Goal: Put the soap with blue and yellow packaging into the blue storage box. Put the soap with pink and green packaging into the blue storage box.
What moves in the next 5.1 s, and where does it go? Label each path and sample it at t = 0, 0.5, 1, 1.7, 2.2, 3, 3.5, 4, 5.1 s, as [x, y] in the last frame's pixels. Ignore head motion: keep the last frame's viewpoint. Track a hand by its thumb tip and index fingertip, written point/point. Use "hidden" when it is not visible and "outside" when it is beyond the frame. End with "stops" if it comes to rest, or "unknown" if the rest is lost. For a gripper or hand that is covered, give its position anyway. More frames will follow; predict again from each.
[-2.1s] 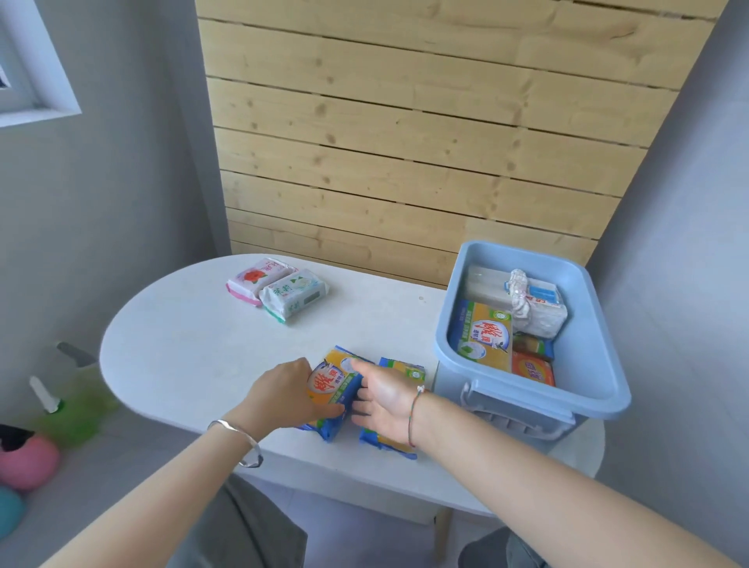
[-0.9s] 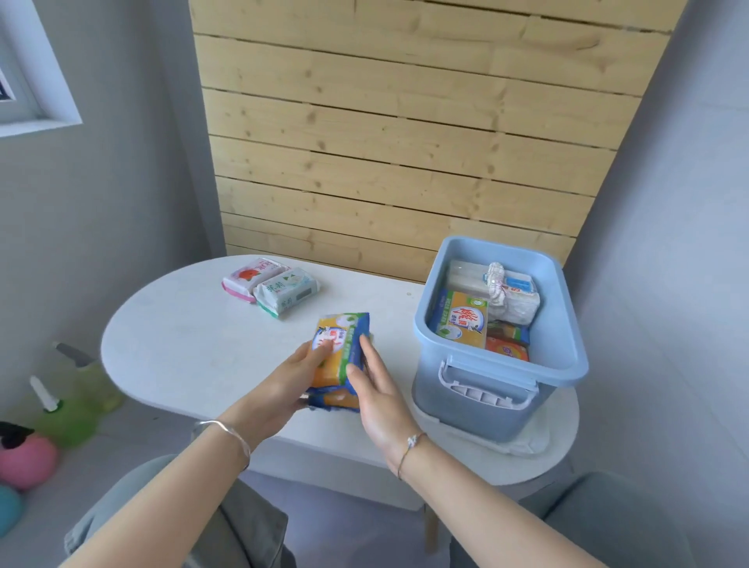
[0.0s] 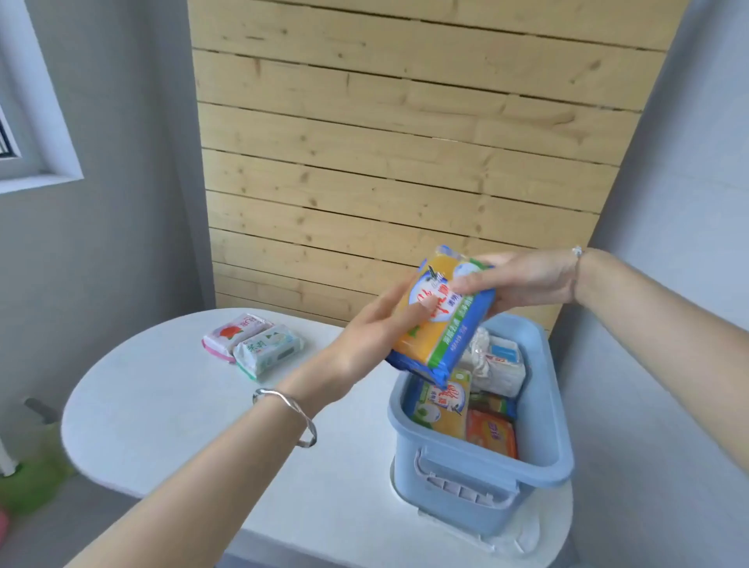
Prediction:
blue and yellow soap pack: [442, 314] [515, 334] [501, 412] [494, 428] [352, 400] stops
blue and yellow soap pack: [406, 337] [497, 293] hidden hidden hidden hidden hidden hidden hidden
blue storage box: [477, 422] [477, 422] [477, 422] [477, 422] [477, 422] [442, 383] [320, 389] [336, 394] [341, 365]
left hand: [433, 300]/[442, 281] [502, 306]/[481, 292] [435, 341]/[420, 324] [438, 348]/[422, 324] [422, 355]/[426, 348] [407, 332]/[410, 325] [288, 340]/[292, 353] [257, 326]/[281, 336] [230, 345]/[218, 326]
right hand: [446, 293]/[429, 297] [501, 307]/[480, 321] [486, 393]/[477, 393] [452, 390]/[470, 402] [464, 377]/[459, 354] [479, 337]/[486, 311] [352, 340]/[366, 318] [356, 328]/[380, 305] [235, 316]/[251, 320]

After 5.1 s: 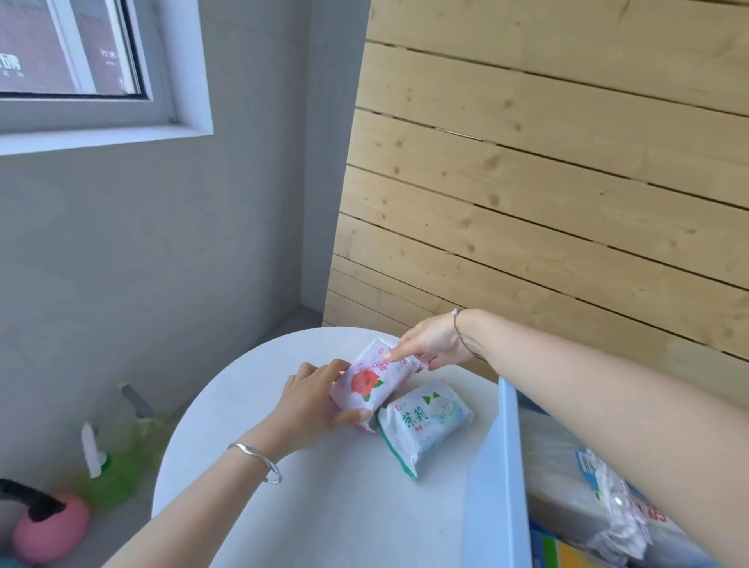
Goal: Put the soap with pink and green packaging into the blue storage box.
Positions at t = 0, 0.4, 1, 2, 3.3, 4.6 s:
pink rose soap pack: [373, 381] [395, 339] [576, 463] [580, 478] stops
green and white soap pack: [425, 425] [425, 425] [425, 425] [425, 425] [522, 349] [717, 550]
left hand: [371, 405]/[352, 365] [416, 374]/[390, 345] [572, 442]/[527, 376] [434, 384]/[426, 357] [577, 402]/[514, 349] [614, 473]/[609, 408]
right hand: [383, 361]/[393, 362] [401, 294]/[397, 294] [570, 401]/[557, 400] [572, 415]/[541, 341] [575, 321]/[554, 303] [632, 487]/[607, 408]

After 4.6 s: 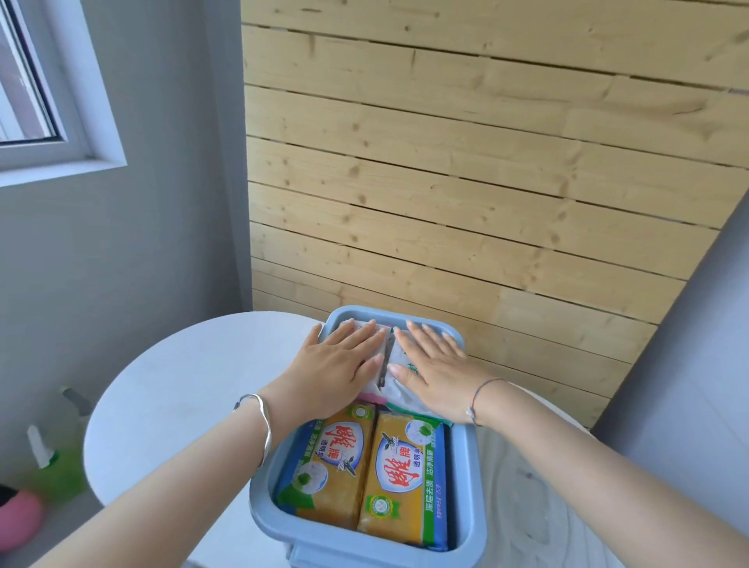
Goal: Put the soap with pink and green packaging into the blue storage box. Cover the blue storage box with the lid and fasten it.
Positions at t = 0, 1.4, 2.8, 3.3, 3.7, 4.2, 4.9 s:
blue storage box: [372, 451] [372, 451] [372, 451] [372, 451] [372, 451] [390, 521] [429, 454]
white box lid with handle: [538, 504] [539, 535] [514, 261] [390, 374] [376, 409] [398, 397] [442, 365]
left hand: [376, 354]/[387, 322] [467, 474]/[438, 410] [484, 286]/[472, 321] [329, 343]/[321, 367] [308, 397]/[314, 419] [330, 401]/[337, 417] [379, 339]/[334, 348]
right hand: [393, 364]/[396, 325] outside [740, 306]/[697, 296] [463, 405]/[486, 356] [443, 446]/[451, 397] [457, 419]/[468, 377] [516, 411]/[533, 406]

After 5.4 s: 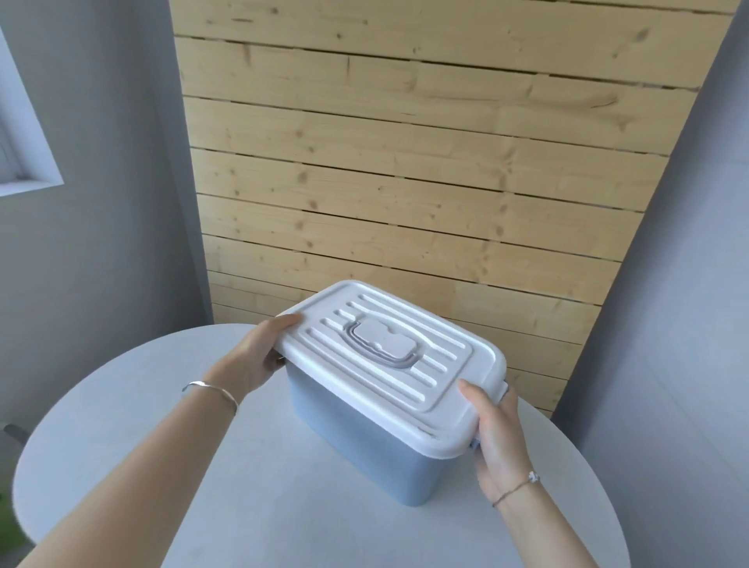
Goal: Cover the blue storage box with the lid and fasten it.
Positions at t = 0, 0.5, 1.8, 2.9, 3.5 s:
blue storage box: [374, 439] [347, 440] [341, 440] [286, 418] [275, 424]
white box lid with handle: [389, 357] [347, 352] [346, 353] [289, 342] [277, 339]
left hand: [305, 318]/[307, 323] [244, 363]/[238, 363] [250, 348]/[246, 335] [197, 327]/[197, 333] [269, 344]/[264, 304]
right hand: [457, 382]/[470, 367] [429, 342]/[420, 342] [454, 348]/[449, 339] [383, 322]/[391, 331] [310, 360]/[329, 337]

